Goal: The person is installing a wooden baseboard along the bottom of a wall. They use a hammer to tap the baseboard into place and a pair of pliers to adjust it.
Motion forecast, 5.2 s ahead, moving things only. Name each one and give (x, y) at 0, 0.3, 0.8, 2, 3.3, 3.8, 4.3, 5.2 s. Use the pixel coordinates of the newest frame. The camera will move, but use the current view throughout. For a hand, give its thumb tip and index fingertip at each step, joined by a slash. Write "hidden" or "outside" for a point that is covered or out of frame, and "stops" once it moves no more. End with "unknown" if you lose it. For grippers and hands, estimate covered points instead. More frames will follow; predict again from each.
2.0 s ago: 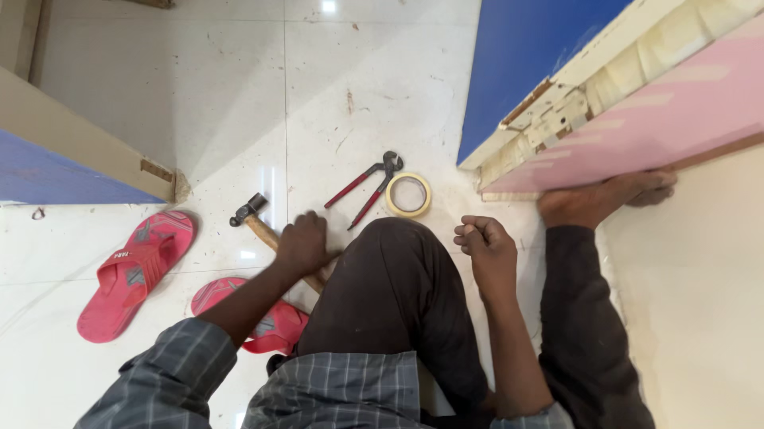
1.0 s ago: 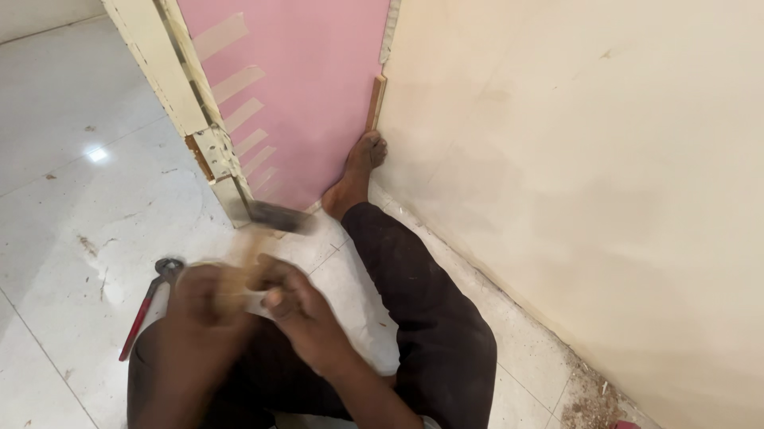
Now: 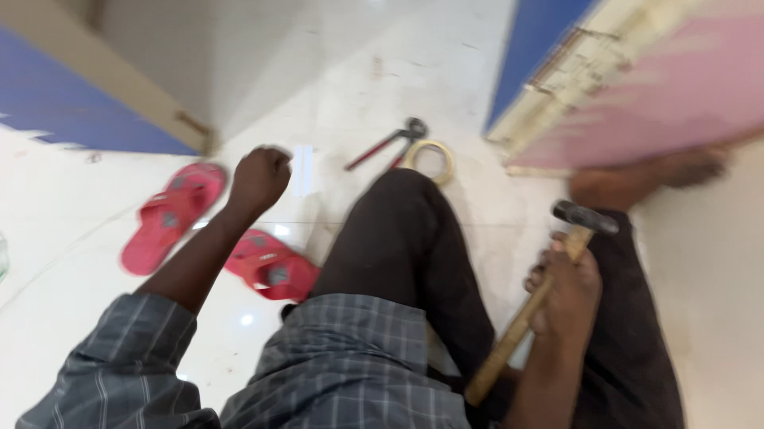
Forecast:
ball-peen hammer with wooden handle: (534, 303) (511, 322) outside outside (637, 406) (620, 401) (623, 403) outside
red flip-flop: (270, 266) (253, 287) (571, 186) (757, 184) outside stops
thin wooden strip: (731, 143) (731, 143) (731, 143) hidden (721, 137) (681, 144) (687, 146) (699, 148)
left hand: (287, 165)/(289, 159) (260, 300)/(239, 265) (491, 182)/(520, 172) (649, 189)/(655, 183) (762, 101)/(758, 102) (726, 112)/(718, 111) (733, 125)/(732, 113) outside
right hand: (552, 242)/(550, 237) (535, 255)/(535, 244) (701, 387)/(707, 382) outside (631, 374)/(644, 370) (610, 372)/(618, 373) (616, 374)/(627, 372) (653, 428)/outside

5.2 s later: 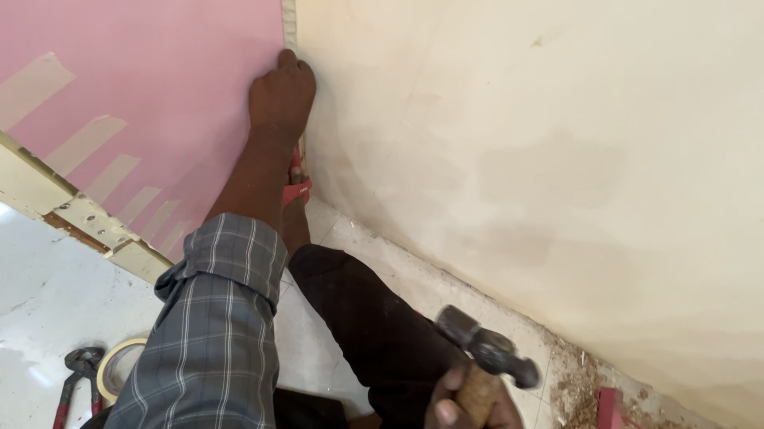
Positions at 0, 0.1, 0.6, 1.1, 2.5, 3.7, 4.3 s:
ball-peen hammer with wooden handle: (470, 411) (498, 420) (521, 428) outside (475, 414) (386, 299) (301, 240)
left hand: (293, 86)/(292, 82) (294, 82)/(293, 80) (299, 83)/(298, 81) (298, 82)/(297, 77) (294, 88)/(294, 83) (255, 238)/(264, 237) (242, 270)/(254, 265)
right hand: (441, 389)/(450, 378) (470, 395)/(478, 388) (491, 410)/(502, 395) outside/(539, 391) (445, 411)/(454, 387) (367, 309)/(371, 291) (300, 190)/(305, 194)

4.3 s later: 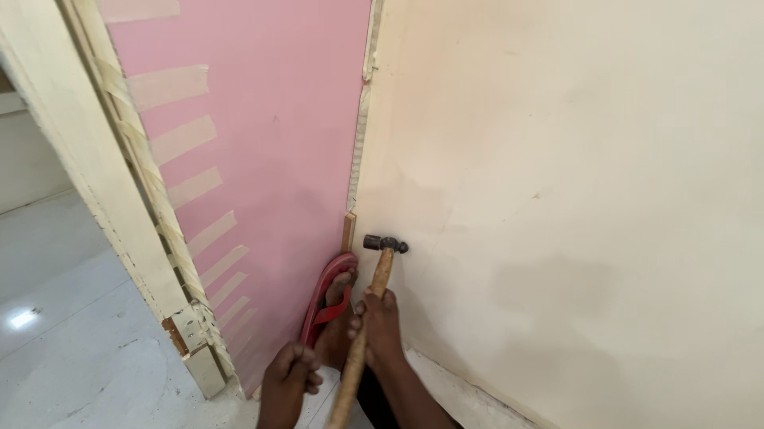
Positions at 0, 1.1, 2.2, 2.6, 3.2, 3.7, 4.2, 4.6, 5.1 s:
ball-peen hammer with wooden handle: (364, 331) (395, 325) (378, 344) (380, 344) (377, 338) (363, 320) (354, 311) (357, 313) (360, 301)
left hand: (307, 359)/(316, 355) (352, 250)/(354, 244) (382, 221)/(387, 218) (377, 226)/(384, 223) (384, 230)/(391, 226) (378, 232)/(388, 223) (383, 235)/(390, 227) stops
right hand: (367, 290)/(369, 293) (391, 299)/(391, 303) (376, 328)/(377, 325) (379, 326)/(380, 324) (375, 323)/(377, 320) (362, 304)/(369, 297) (355, 297)/(366, 290) (358, 299)/(363, 296) (358, 287)/(356, 286)

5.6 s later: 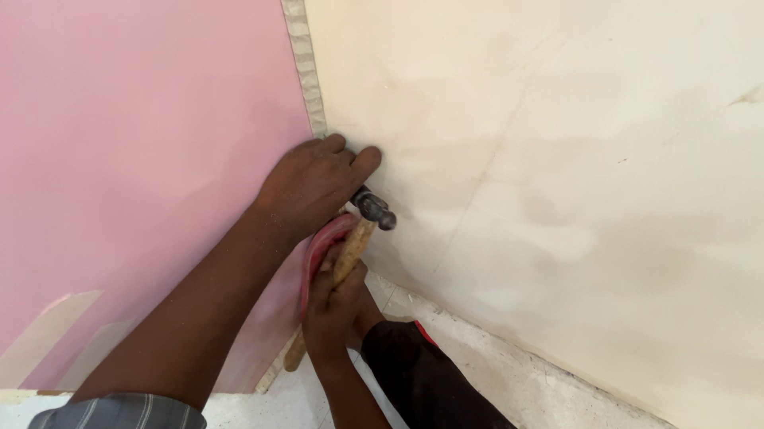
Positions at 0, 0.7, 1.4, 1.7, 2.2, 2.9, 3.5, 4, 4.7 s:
ball-peen hammer with wooden handle: (335, 284) (344, 280) (349, 329) (349, 335) (354, 307) (354, 293) (356, 301) (344, 275) (339, 278)
left hand: (348, 190)/(357, 167) (346, 178)/(357, 165) (308, 224)/(301, 170) (329, 250)/(300, 173) (334, 240)/(308, 176) (333, 239)/(307, 179) (323, 237)/(310, 179) (325, 240)/(308, 176) (319, 233)/(310, 176)
right hand: (321, 280)/(320, 270) (339, 270)/(349, 260) (348, 305)/(361, 285) (346, 313)/(347, 300) (343, 293)/(352, 280) (340, 283)/(353, 274) (338, 287)/(353, 281) (326, 277)/(344, 262) (320, 281)/(337, 265)

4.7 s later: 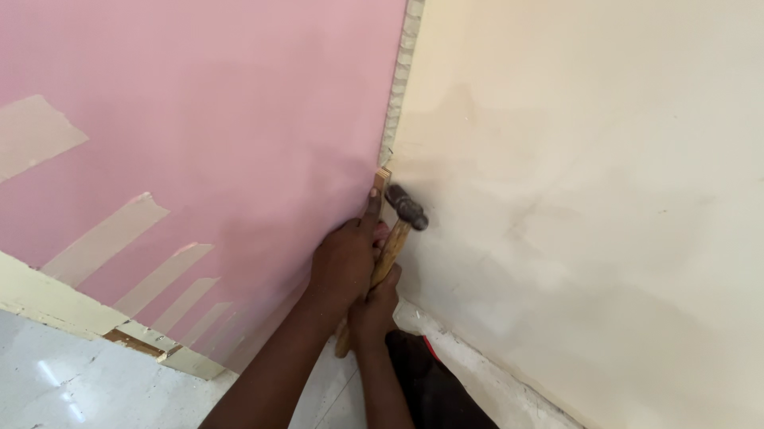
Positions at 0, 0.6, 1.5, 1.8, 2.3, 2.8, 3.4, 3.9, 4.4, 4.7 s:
ball-peen hammer with wooden handle: (377, 278) (390, 299) (540, 283) (490, 266) (472, 278) (479, 283) (477, 290) (478, 294) (482, 294) (480, 277)
left hand: (375, 236)/(377, 188) (374, 242)/(374, 192) (364, 243)/(371, 199) (366, 238)/(373, 206) (363, 253)/(363, 201) (357, 247)/(368, 205) (353, 251)/(366, 201) (363, 258)/(365, 208) stops
right hand: (361, 278)/(376, 266) (381, 281)/(388, 278) (480, 289)/(480, 259) (451, 272)/(448, 252) (446, 276)/(450, 258) (450, 284)/(455, 276) (450, 287)/(453, 266) (450, 285)/(454, 270) (443, 283)/(455, 269) (442, 278)/(451, 261)

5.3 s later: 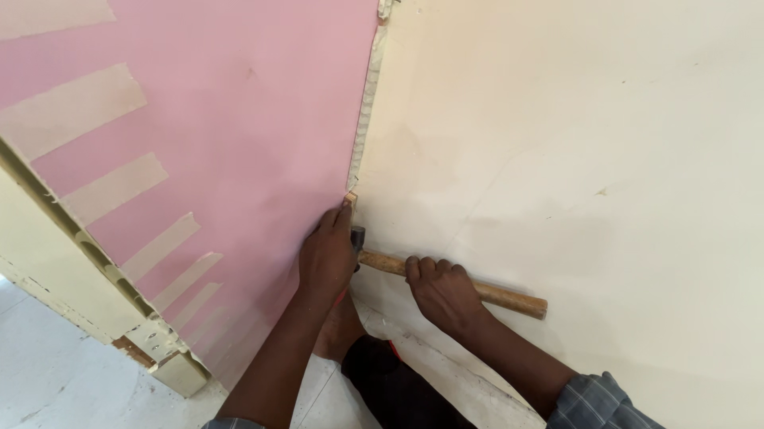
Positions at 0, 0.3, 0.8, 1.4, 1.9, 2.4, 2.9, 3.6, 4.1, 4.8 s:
ball-peen hammer with wooden handle: (446, 281) (447, 275) (447, 280) (400, 331) (354, 306) (353, 294) (351, 292) (356, 301) (352, 285) (366, 327)
left hand: (346, 236)/(346, 199) (343, 231)/(348, 205) (343, 231)/(346, 211) (346, 253)/(344, 204) (346, 250)/(350, 205) (349, 249)/(351, 206) (351, 244)/(352, 207) (355, 247)/(352, 207) (351, 244)/(353, 203) (355, 254)/(354, 205)
right hand: (420, 281)/(421, 262) (422, 277)/(423, 264) (418, 274)/(420, 257) (381, 306)/(393, 300) (364, 288)/(353, 284) (339, 278)/(340, 273) (313, 289)/(316, 277) (321, 281)/(325, 270) (320, 277)/(322, 268) (374, 305)/(367, 307)

